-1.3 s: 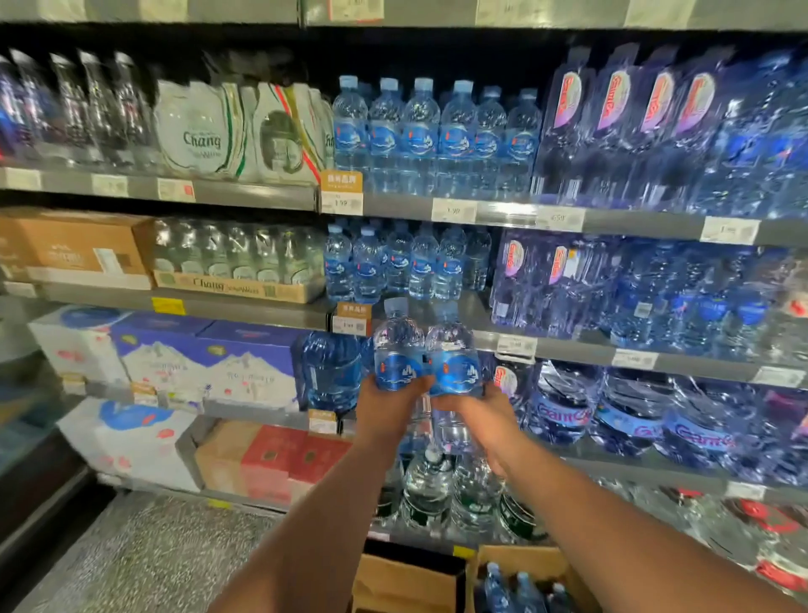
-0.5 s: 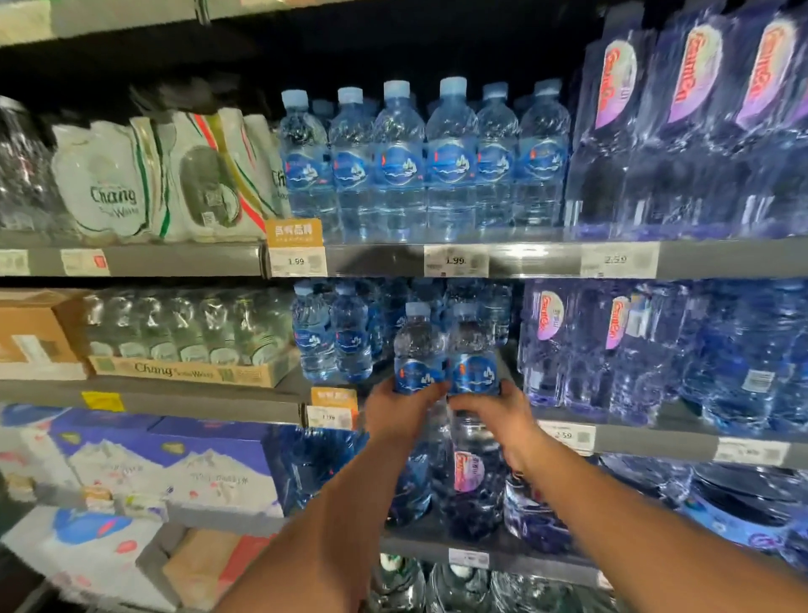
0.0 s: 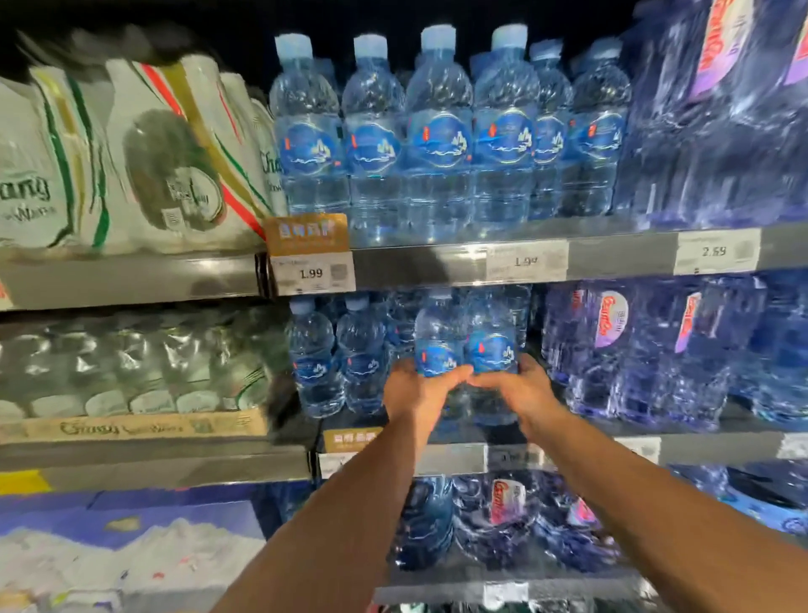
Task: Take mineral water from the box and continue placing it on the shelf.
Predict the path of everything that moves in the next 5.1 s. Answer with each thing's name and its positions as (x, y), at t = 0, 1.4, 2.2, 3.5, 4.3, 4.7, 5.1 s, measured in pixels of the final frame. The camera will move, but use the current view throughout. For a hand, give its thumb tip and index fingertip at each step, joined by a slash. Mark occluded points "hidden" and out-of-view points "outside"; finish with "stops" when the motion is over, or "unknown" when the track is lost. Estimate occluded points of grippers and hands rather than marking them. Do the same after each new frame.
blue-label mineral water bottle: (439, 356) (408, 353) (392, 352) stops
blue-label mineral water bottle: (491, 354) (455, 356) (442, 349) stops
left hand: (469, 366)/(440, 364) (425, 395)/(382, 373) (427, 401)/(400, 389) outside outside outside outside
right hand: (461, 382)/(485, 358) (447, 406)/(472, 386) (482, 405)/(490, 398) outside outside outside outside

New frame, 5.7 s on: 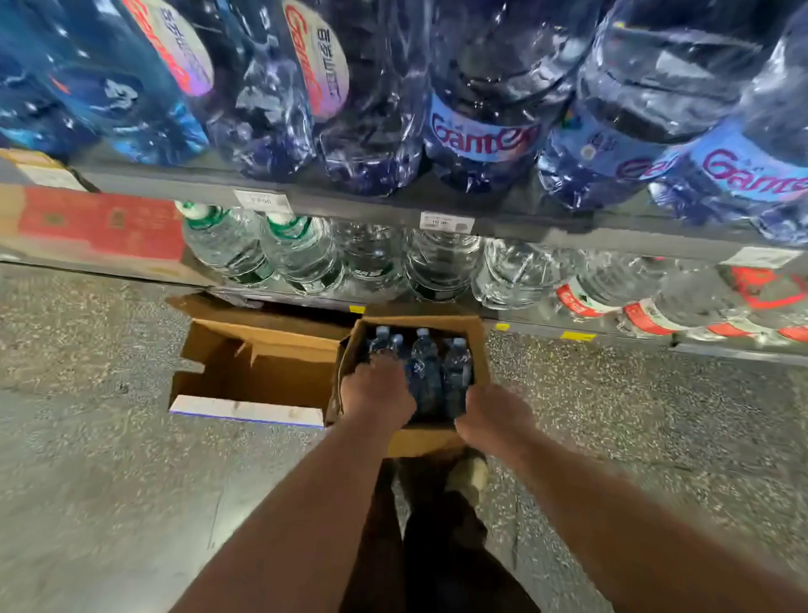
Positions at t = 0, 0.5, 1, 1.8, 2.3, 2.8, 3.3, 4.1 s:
blue-label mineral water bottle: (381, 349) (383, 357) (383, 363) (390, 364) (347, 366) outside hidden hidden
blue-label mineral water bottle: (425, 369) (425, 369) (423, 363) (426, 374) (394, 378) (97, 463) hidden hidden
left hand: (402, 383)/(393, 370) (397, 386)/(369, 376) (401, 388)/(368, 381) (407, 389)/(381, 381) (378, 400)/(344, 377) (11, 554)/outside unknown
right hand: (464, 416)/(471, 409) (422, 389)/(438, 377) (412, 393)/(429, 380) (411, 412)/(414, 394) (377, 423)/(371, 388) (103, 551)/(148, 448) unknown

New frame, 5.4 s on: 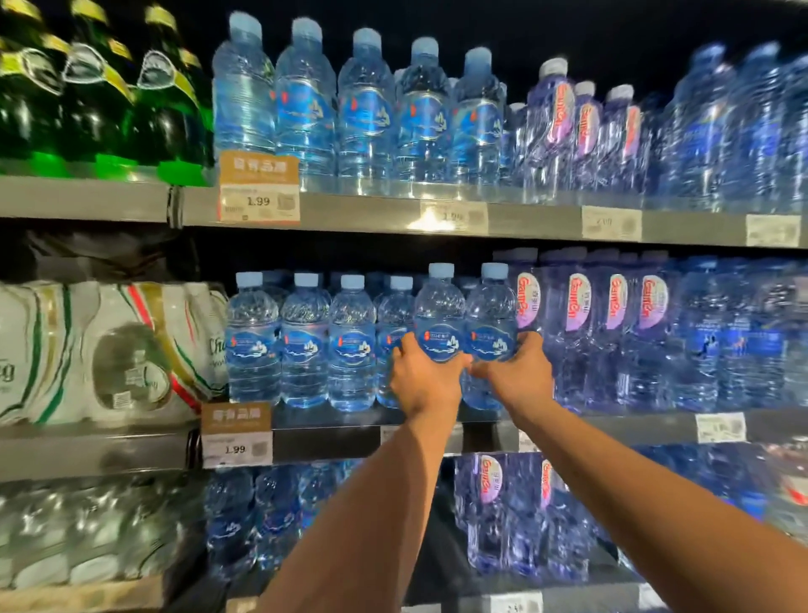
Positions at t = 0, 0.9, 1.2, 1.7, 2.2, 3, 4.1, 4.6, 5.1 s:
blue-label mineral water bottle: (490, 335) (476, 344) stops
left hand: (470, 353)/(411, 337) (448, 378)/(405, 360) (447, 387)/(411, 364) (452, 385)/(411, 365) (460, 447)/(444, 422) outside outside outside outside
right hand: (465, 363)/(506, 347) (459, 375)/(487, 356) (469, 375)/(500, 365) (467, 383)/(493, 377) (508, 447)/(512, 438) outside outside outside outside

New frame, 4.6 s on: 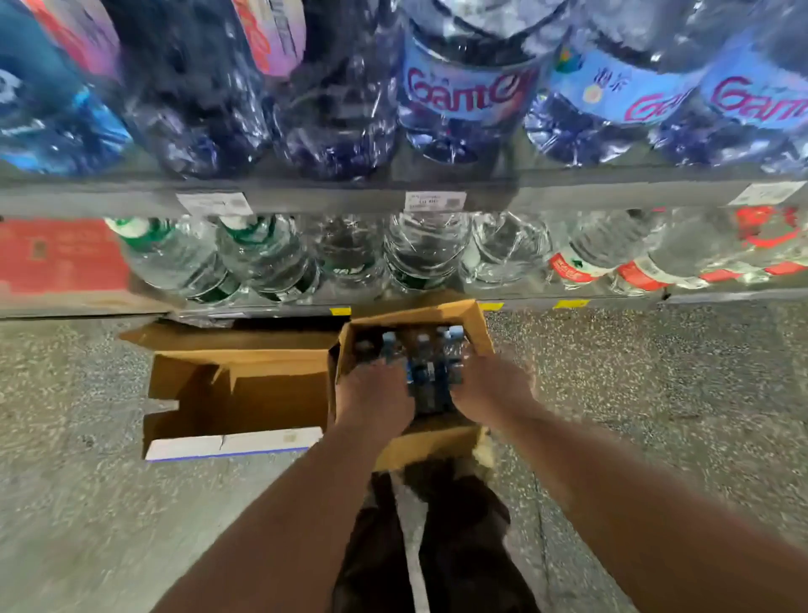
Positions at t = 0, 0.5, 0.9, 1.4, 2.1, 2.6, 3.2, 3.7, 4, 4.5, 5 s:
blue-label mineral water bottle: (393, 354) (396, 364) (403, 366) (413, 360) (408, 369) (364, 368) hidden hidden hidden hidden hidden
blue-label mineral water bottle: (457, 354) (457, 357) (443, 361) (444, 359) (445, 371) (427, 370) hidden hidden hidden hidden hidden
left hand: (405, 389)/(400, 381) (419, 387)/(392, 377) (428, 388)/(393, 389) (431, 377)/(399, 379) (424, 380)/(412, 389) (406, 398)/(379, 383) unknown
right hand: (462, 383)/(465, 371) (448, 387)/(453, 380) (431, 393)/(444, 376) (428, 389)/(451, 370) (433, 403)/(439, 390) (401, 434)/(411, 374) unknown

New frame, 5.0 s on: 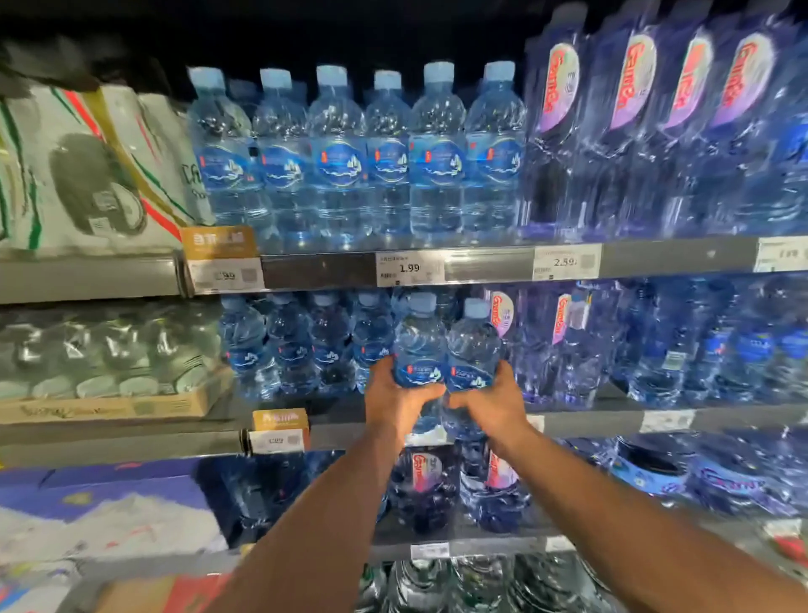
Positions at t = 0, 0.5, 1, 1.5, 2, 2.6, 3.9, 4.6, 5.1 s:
blue-label mineral water bottle: (420, 360) (434, 346) (454, 337) stops
blue-label mineral water bottle: (472, 367) (479, 353) (478, 351) (411, 350) (415, 342) (414, 342) (414, 342) (414, 342) hidden
left hand: (444, 393)/(414, 363) (455, 368)/(429, 349) (440, 372)/(432, 356) (371, 346)/(392, 354) (379, 342)/(403, 356) (398, 369)/(392, 381) outside/(443, 597) outside outside
right hand: (445, 406)/(477, 370) (459, 383)/(483, 358) (459, 382)/(481, 357) (398, 383)/(422, 358) (406, 369)/(428, 355) (445, 391)/(451, 390) outside/(545, 574) outside outside

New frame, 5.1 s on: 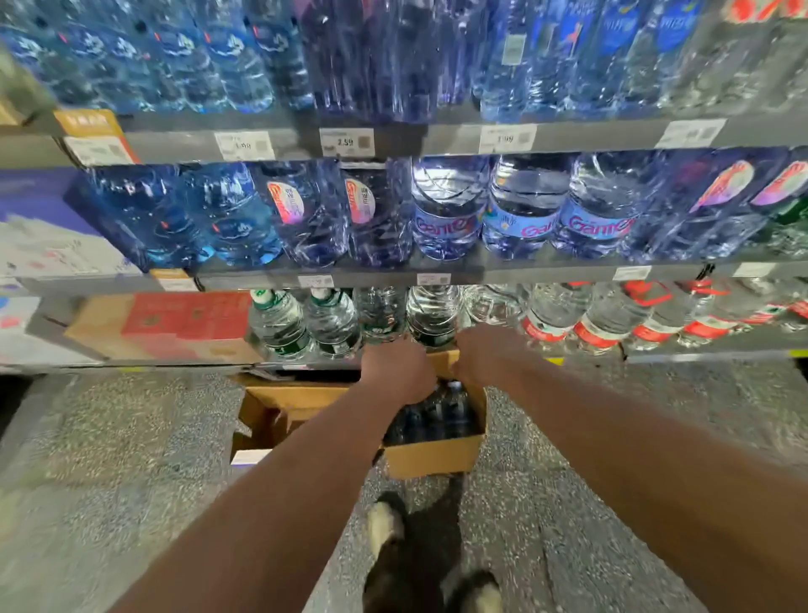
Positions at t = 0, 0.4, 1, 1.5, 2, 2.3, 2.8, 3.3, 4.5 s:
blue-label mineral water bottle: hidden hidden (395, 390) (394, 408) (407, 411) (411, 413) (411, 386) (400, 373) (121, 371)
blue-label mineral water bottle: hidden hidden (448, 385) (456, 401) (458, 406) (452, 404) (436, 380) (430, 364) (216, 345)
left hand: (421, 367)/(414, 366) (411, 373)/(402, 377) (412, 412)/(406, 412) (407, 423)/(390, 423) (423, 427)/(391, 419) (423, 425)/(399, 420) (420, 385)/(411, 396) (414, 373)/(399, 375) (153, 410)/(145, 378)
right hand: (456, 361)/(463, 354) (449, 372)/(453, 365) (439, 416)/(443, 415) (453, 418)/(457, 413) (453, 422)/(457, 420) (447, 420)/(450, 415) (437, 392)/(430, 392) (432, 380)/(429, 377) (145, 434)/(196, 358)

